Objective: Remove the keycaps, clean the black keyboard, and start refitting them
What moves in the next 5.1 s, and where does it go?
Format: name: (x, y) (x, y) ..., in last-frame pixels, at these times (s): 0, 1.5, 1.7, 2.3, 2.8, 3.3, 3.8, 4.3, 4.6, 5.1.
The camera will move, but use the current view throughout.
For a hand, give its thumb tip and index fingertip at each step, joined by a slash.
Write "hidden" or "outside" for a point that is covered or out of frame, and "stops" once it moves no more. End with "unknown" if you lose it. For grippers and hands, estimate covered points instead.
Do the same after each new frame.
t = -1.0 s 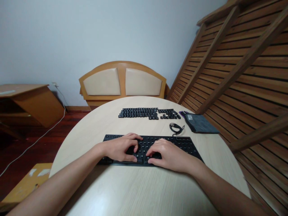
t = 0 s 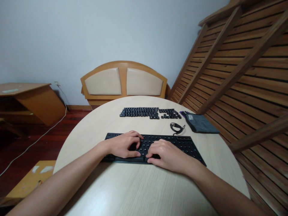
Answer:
black keyboard: (152, 149) (152, 149) (152, 149) (152, 149) (152, 149) (149, 150) (147, 147) stops
black keycap: (151, 118) (151, 118) (151, 117) (148, 121) (153, 142) (155, 149) (151, 149) (149, 146) (148, 145) (151, 152)
left hand: (140, 156)/(137, 150) (147, 160)/(140, 151) (148, 161)/(140, 151) (148, 161)/(140, 151) (149, 147)/(148, 141) (152, 152)/(156, 149) (148, 152)/(151, 149) (147, 147)/(152, 145) (147, 143)/(152, 145) (149, 152)/(153, 151)
right hand: (149, 161)/(148, 161) (154, 121)/(153, 118) (153, 118)/(153, 116) (149, 121)/(148, 122) (153, 145)/(152, 141) (159, 163)/(154, 142) (154, 166)/(149, 139) stops

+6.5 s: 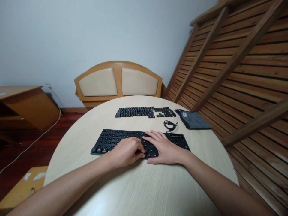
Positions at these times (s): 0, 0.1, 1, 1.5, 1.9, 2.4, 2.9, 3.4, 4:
black keycap: (150, 117) (150, 117) (150, 117) (149, 121) (149, 137) (150, 141) (150, 148) (148, 153) (148, 154)

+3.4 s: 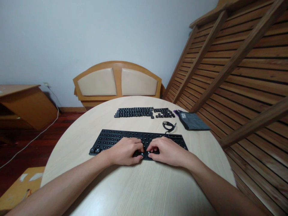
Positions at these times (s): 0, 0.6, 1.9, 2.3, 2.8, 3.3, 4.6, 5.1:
black keycap: (152, 118) (152, 118) (152, 118) (153, 117) (156, 124) (155, 137) (152, 154) (152, 155)
left hand: (141, 156)/(142, 154) (143, 159)/(143, 154) (144, 161)/(147, 159) (144, 159)/(148, 158) (145, 159)/(148, 158) stops
right hand: (150, 155)/(147, 154) (149, 156)/(148, 154) (155, 126)/(154, 127) (155, 119)/(153, 116) (157, 125)/(156, 124) (158, 138)/(153, 135) (155, 155)/(153, 155) (156, 155)/(152, 155)

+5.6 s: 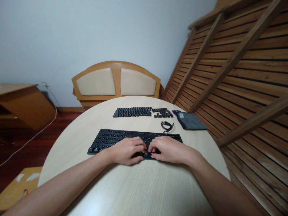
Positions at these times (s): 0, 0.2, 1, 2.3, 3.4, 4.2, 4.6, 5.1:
black keyboard: (140, 145) (140, 145) (131, 147) stops
black keycap: (150, 154) (150, 154) (143, 155) stops
black keycap: (155, 116) (155, 116) (155, 116) (153, 123) (150, 150) (149, 154) stops
right hand: (153, 154)/(150, 154) (153, 155)/(151, 154) (149, 139)/(148, 138) (154, 126)/(153, 125) (152, 153)/(150, 153) (152, 155)/(150, 153) (151, 156)/(149, 155) (151, 156)/(151, 156)

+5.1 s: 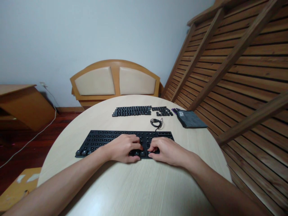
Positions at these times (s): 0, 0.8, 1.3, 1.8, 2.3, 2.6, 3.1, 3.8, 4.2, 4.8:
black keycap: (158, 115) (158, 115) (158, 114) (156, 113) (155, 145) (155, 151) stops
left hand: (139, 158)/(142, 151) (139, 159)/(142, 151) (139, 159)/(142, 151) (139, 159)/(142, 151) (140, 160)/(143, 152) (142, 160)/(150, 154) (143, 161)/(150, 155) (143, 161)/(150, 154) (143, 161)/(150, 155) (144, 161)/(155, 155)
right hand: (150, 155)/(151, 155) (161, 113)/(159, 112) (159, 116)/(158, 114) (157, 115)/(157, 114) (157, 149)/(154, 146) (158, 155)/(155, 152) (158, 154)/(155, 152) (157, 154)/(157, 154) stops

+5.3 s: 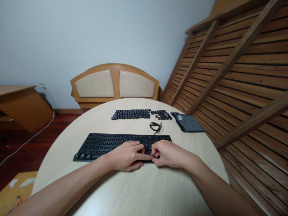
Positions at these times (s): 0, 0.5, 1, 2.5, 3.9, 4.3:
black keycap: (159, 118) (159, 118) (159, 118) (150, 154) (150, 156) (149, 156)
left hand: (143, 165)/(153, 159) (143, 164)/(154, 159) (143, 164)/(153, 159) (137, 162)/(147, 156) stops
right hand: (158, 161)/(155, 160) (155, 161)/(155, 159) (162, 120)/(160, 120) (151, 157)/(149, 154) (151, 160)/(150, 156) (151, 161)/(151, 157)

